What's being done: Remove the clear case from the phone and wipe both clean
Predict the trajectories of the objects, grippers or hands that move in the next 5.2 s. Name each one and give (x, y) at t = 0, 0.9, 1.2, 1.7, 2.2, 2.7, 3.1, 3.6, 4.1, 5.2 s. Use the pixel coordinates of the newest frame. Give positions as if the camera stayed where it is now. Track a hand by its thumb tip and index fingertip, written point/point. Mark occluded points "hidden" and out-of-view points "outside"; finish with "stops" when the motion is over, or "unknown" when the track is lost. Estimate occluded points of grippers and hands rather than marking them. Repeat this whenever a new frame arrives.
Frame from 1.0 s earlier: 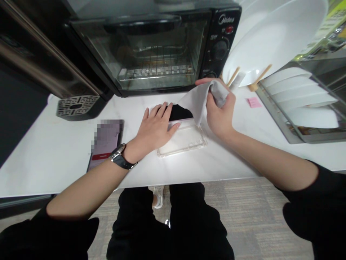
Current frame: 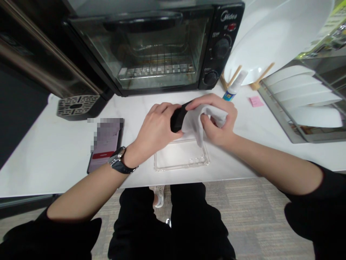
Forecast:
lilac smartphone: (180, 118) (176, 102) (183, 114) (181, 116) (176, 115) (164, 104) (180, 116) (170, 108) (175, 110) (164, 104)
light grey cleaning cloth: (201, 120) (202, 114) (202, 100) (186, 92) (178, 102) (181, 105) (186, 94) (171, 119) (188, 100) (180, 105)
left hand: (181, 129)/(181, 108) (166, 96)/(186, 99) (176, 104)/(196, 109) (174, 106)/(190, 105) (167, 103)/(184, 103) (150, 100)/(166, 92) (171, 107)/(185, 102) (148, 100)/(174, 100) (162, 103)/(178, 96) (151, 101)/(161, 93)
right hand: (200, 116)/(187, 114) (203, 110)/(194, 112) (200, 96)/(197, 91) (189, 103)/(180, 85) (176, 126)/(163, 98) (176, 128)/(163, 105) (178, 120)/(175, 85) (174, 147)/(154, 128) (176, 120)/(173, 90) (174, 132)/(159, 111)

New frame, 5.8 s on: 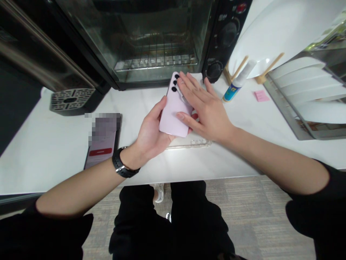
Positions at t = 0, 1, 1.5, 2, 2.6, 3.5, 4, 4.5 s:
lilac smartphone: (177, 105) (164, 97) (177, 107) (179, 109) (167, 104) (181, 112) (167, 104) (179, 109)
light grey cleaning cloth: (190, 90) (180, 100) (189, 89) (174, 108) (183, 104) (174, 108) (181, 107) (188, 90)
left hand: (167, 98)/(180, 90) (145, 90)/(167, 84) (161, 97)/(180, 92) (160, 99)/(181, 97) (151, 96)/(169, 90) (162, 103)/(182, 101) (150, 98)/(168, 93) (166, 102)/(182, 98)
right hand: (177, 119)/(172, 79) (175, 131)/(158, 103) (177, 118)/(171, 83) (174, 140)/(157, 107) (177, 124)/(165, 102) (174, 144)/(155, 113) (175, 132)/(160, 113) (176, 121)/(171, 85)

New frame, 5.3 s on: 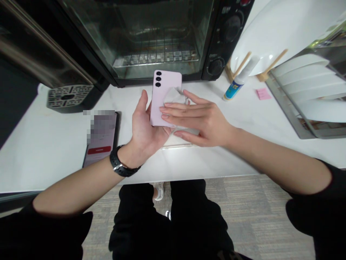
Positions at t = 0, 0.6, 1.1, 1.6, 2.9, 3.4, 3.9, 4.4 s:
lilac smartphone: (167, 99) (177, 106) (181, 109) (166, 98) (169, 100) (174, 102) (179, 108) (166, 100)
light grey cleaning cloth: (176, 107) (190, 88) (181, 101) (180, 100) (171, 111) (188, 94) (187, 91) (175, 113)
left hand: (146, 93)/(170, 89) (164, 97)/(183, 94) (162, 98)/(181, 94) (149, 91)/(165, 86) (151, 93)/(171, 90) (161, 93)/(177, 88) (167, 97)/(183, 93) (152, 95)/(170, 92)
right hand: (176, 137)/(157, 120) (178, 117)/(169, 87) (173, 136)/(159, 96) (172, 135)/(156, 100) (173, 143)/(150, 118) (174, 122)/(167, 84) (177, 119)/(169, 80) (174, 143)/(153, 119)

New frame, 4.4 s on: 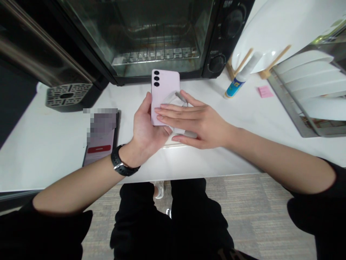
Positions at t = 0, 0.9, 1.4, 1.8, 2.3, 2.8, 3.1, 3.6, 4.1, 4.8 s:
lilac smartphone: (165, 98) (181, 109) (163, 95) (176, 104) (180, 108) (179, 107) (178, 107) (180, 107) (168, 98) (181, 108)
light grey cleaning cloth: (175, 111) (182, 97) (177, 107) (186, 97) (184, 96) (174, 108) (188, 92) (175, 107) (183, 100) (181, 103)
left hand: (152, 93)/(170, 90) (167, 97)/(183, 93) (148, 91)/(163, 86) (163, 95)/(178, 89) (166, 96)/(184, 93) unknown
right hand: (174, 142)/(152, 118) (171, 133)/(163, 86) (172, 141)/(152, 107) (173, 126)/(166, 85) (172, 133)/(163, 84) (172, 148)/(151, 115) (175, 126)/(168, 81) (173, 149)/(155, 102) (172, 137)/(159, 94) (173, 142)/(161, 91)

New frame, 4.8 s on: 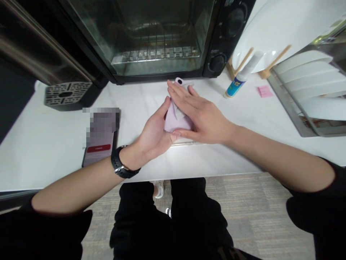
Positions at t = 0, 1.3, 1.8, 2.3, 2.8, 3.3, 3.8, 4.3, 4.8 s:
lilac smartphone: (181, 108) (180, 106) (187, 112) (184, 111) (178, 103) (183, 110) (183, 110) (185, 112) (179, 112)
light grey cleaning cloth: (182, 103) (193, 97) (197, 86) (183, 107) (187, 104) (183, 107) (189, 99) (203, 78) (191, 88)
left hand: (170, 97)/(187, 91) (166, 98)/(185, 93) (178, 97)/(198, 100) (170, 98)/(189, 98) (168, 94)/(184, 92) (171, 93)/(188, 104) (174, 96)/(191, 100) (186, 99)/(198, 99) (177, 98)/(189, 107)
right hand: (173, 141)/(162, 90) (194, 96)/(180, 96) (201, 81)/(188, 79) (184, 106)/(173, 105) (188, 101)/(178, 104) (187, 104)/(174, 109) (191, 94)/(179, 98) (209, 76)/(195, 75) (197, 89)/(183, 90)

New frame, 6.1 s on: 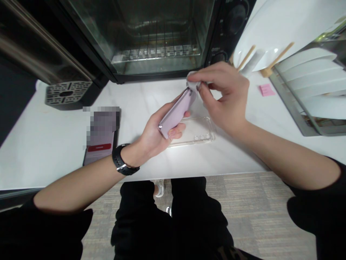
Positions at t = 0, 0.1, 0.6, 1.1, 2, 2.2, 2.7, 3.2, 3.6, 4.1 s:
lilac smartphone: (179, 110) (179, 111) (182, 108) (179, 111) (184, 108) (186, 108) (180, 112) (180, 113) (183, 108) (181, 113)
light grey cleaning cloth: (194, 84) (184, 99) (174, 121) (192, 87) (171, 125) (176, 124) (191, 92) (191, 94) (170, 126) (181, 113)
left hand: (177, 100)/(189, 103) (177, 100)/(184, 108) (177, 105)/(175, 115) (175, 101)/(189, 104) (180, 108)/(177, 115) (182, 106)/(178, 117) (177, 102)/(189, 107) (179, 101)/(189, 107) (180, 105)/(178, 116) (178, 105)/(180, 116)
right hand: (198, 84)/(185, 83) (192, 95)/(175, 96) (181, 123)/(166, 121) (194, 87)/(185, 86) (179, 135)/(163, 129) (181, 128)/(166, 128) (195, 91)/(185, 89) (192, 89)/(184, 88) (179, 130)/(161, 129) (185, 112)/(171, 110)

